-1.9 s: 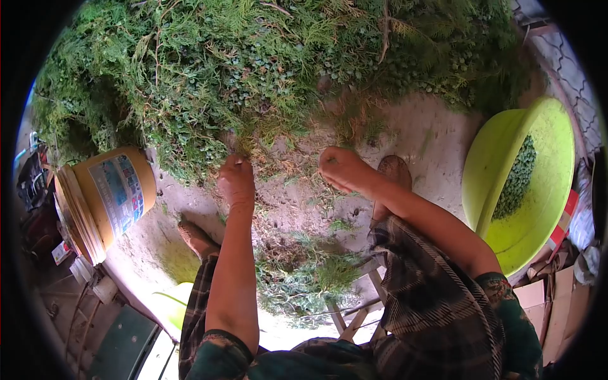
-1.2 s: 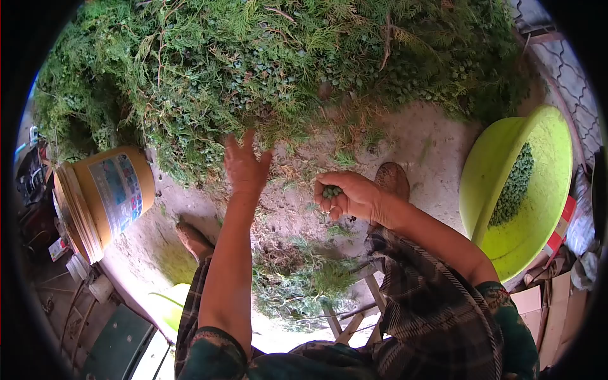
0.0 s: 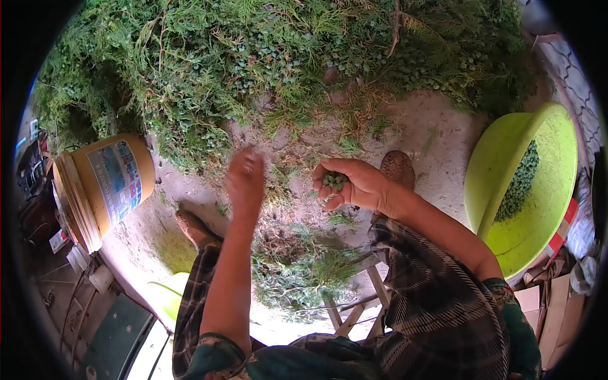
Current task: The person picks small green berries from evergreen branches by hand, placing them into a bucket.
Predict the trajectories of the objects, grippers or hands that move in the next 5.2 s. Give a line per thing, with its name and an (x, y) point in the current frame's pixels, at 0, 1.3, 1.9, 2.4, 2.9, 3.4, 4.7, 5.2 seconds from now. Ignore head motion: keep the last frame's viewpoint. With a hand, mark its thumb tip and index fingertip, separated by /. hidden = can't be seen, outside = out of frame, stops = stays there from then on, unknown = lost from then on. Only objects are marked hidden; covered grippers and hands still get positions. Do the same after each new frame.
handful of green berries: (333, 181) (332, 190) (332, 192) (330, 191) (333, 194) (333, 189) stops
left hand: (265, 161)/(253, 149) (256, 170)/(253, 164) (266, 175)/(267, 172) (283, 188)/(281, 179) (269, 173)/(267, 171) (238, 145)/(235, 138) (231, 165)/(229, 163) (255, 160)/(249, 158)
right hand: (327, 159)/(318, 173) (324, 168)/(316, 184) (322, 174)/(315, 189) (322, 175)/(315, 188) (319, 175)/(317, 191) (319, 170)/(316, 186) (326, 168)/(318, 184) (325, 169)/(318, 185)

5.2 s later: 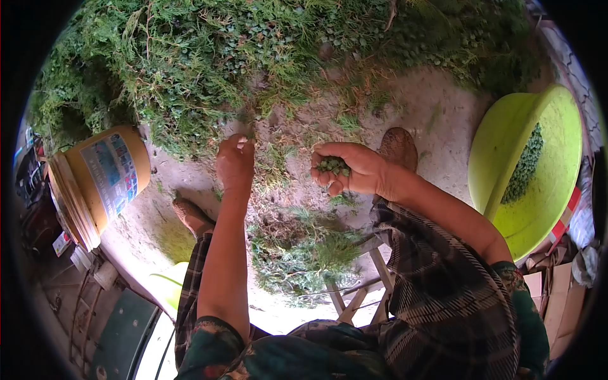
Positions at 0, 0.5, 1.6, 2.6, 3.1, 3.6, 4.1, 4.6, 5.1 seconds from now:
left hand: (250, 142)/(244, 140) (262, 153)/(256, 145) (264, 118)/(257, 111) (291, 145)/(293, 142) (293, 144)/(305, 154) (238, 155)/(238, 155) (268, 161)/(265, 158) (216, 134)/(212, 131) (210, 129)/(210, 128)
right hand: (322, 146)/(315, 164) (312, 149)/(311, 164) (316, 143)/(314, 149) (317, 148)/(320, 154) (317, 155)/(320, 163) (316, 178)/(329, 179) (313, 150)/(310, 166) (316, 147)/(324, 167) (315, 150)/(324, 170)

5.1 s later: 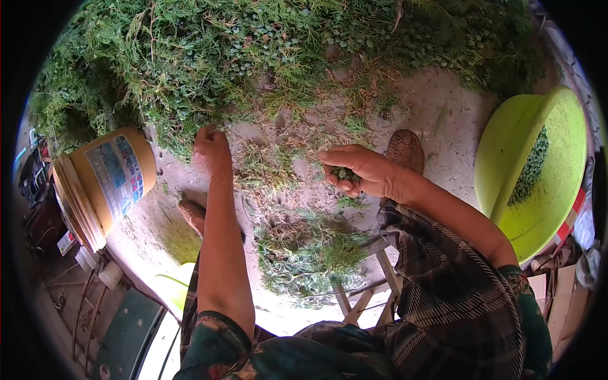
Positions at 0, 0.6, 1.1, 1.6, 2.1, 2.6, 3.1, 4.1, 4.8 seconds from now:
leafy evergreen sprig: hidden hidden hidden hidden (230, 117) (265, 129) (289, 142) (291, 138) (299, 166)
left hand: (216, 131)/(216, 131) (228, 124)/(226, 121) (241, 120)/(233, 107) (260, 157)/(262, 152) (236, 129)/(222, 135) (255, 154)/(253, 144) (292, 168)/(289, 154) (265, 158)/(287, 154) (284, 189)/(295, 199)
right hand: (323, 153)/(332, 173) (325, 151)/(327, 169) (336, 142)/(328, 158) (334, 144)/(327, 159) (566, 138)/(569, 130) (340, 125)/(333, 109) (314, 159)/(305, 143) (320, 166)/(311, 157) (337, 146)/(313, 135)

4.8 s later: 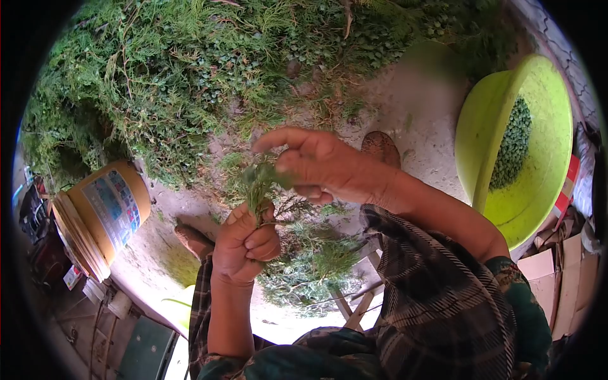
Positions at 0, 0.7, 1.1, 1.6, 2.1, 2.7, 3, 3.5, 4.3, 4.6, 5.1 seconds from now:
handful of green berries: hidden hidden hidden (333, 134) (343, 140) (323, 161) (309, 171) (306, 175) (309, 177) (311, 179) (305, 184)
leafy evergreen sprig: (259, 185) (274, 193) (270, 199) (275, 205) hidden hidden hidden hidden hidden hidden hidden
left hand: (251, 208)/(262, 215) (265, 209)/(269, 211) (262, 216)/(265, 220) (253, 204)/(262, 208) (274, 227)/(276, 222) (205, 156)/(195, 151) (223, 164)/(215, 160) (201, 170)/(193, 167) (202, 195)/(202, 194) (205, 179)/(203, 178) (224, 177)/(223, 173)
right hand: (287, 164)/(268, 156) (284, 179)/(273, 170) (313, 134)/(305, 148) (321, 116)/(317, 128) (338, 118)/(329, 131) (313, 132)/(314, 157) (297, 147)/(294, 166) (298, 155)/(294, 172) (296, 155)/(295, 174) (296, 159)/(303, 178) (295, 166)/(289, 182)

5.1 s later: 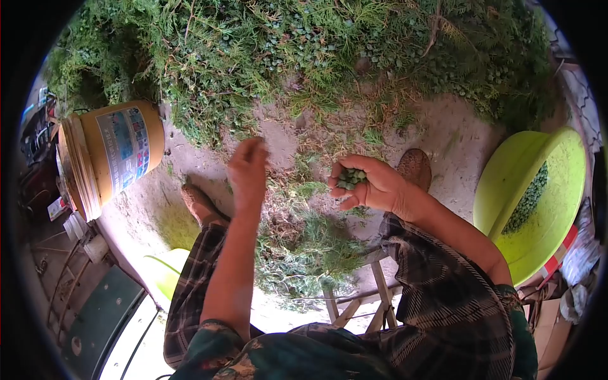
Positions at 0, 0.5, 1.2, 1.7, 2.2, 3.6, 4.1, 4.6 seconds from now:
small berry twig: hidden hidden (267, 129) (331, 153) hidden hidden hidden hidden
left hand: (265, 147)/(263, 143) (227, 147)/(221, 140) (257, 123)/(267, 120) (325, 158)/(327, 154) (238, 123)/(235, 123) (264, 159)/(260, 151) (251, 128)/(234, 113) (228, 131)/(220, 124)
right hand: (346, 158)/(335, 171) (349, 156)/(341, 170) (349, 144)/(349, 170) (338, 150)/(338, 150) (336, 164)/(341, 175) (344, 151)/(335, 166) (352, 149)/(341, 162) (353, 148)/(342, 160)

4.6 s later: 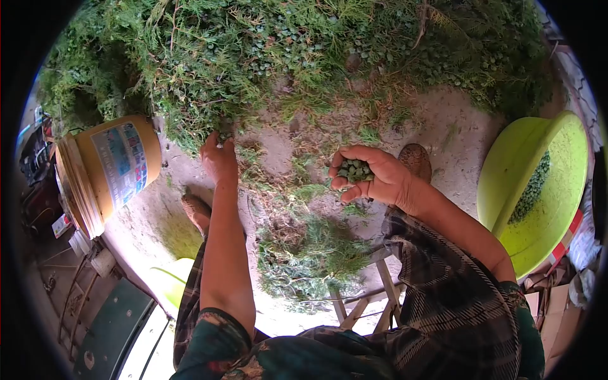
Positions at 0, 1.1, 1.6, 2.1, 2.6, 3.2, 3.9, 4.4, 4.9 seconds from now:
left hand: (222, 140)/(214, 133) (232, 143)/(233, 136) (297, 159)/(298, 151) (244, 152)/(243, 147) (229, 145)/(226, 141) (247, 139)/(245, 137) (239, 130)/(233, 129) (233, 120)/(225, 114) (244, 127)/(244, 122)
right hand: (347, 148)/(337, 162) (343, 167)/(339, 161) (320, 165)/(315, 169) (342, 152)/(333, 166) (340, 158)/(334, 171) stops

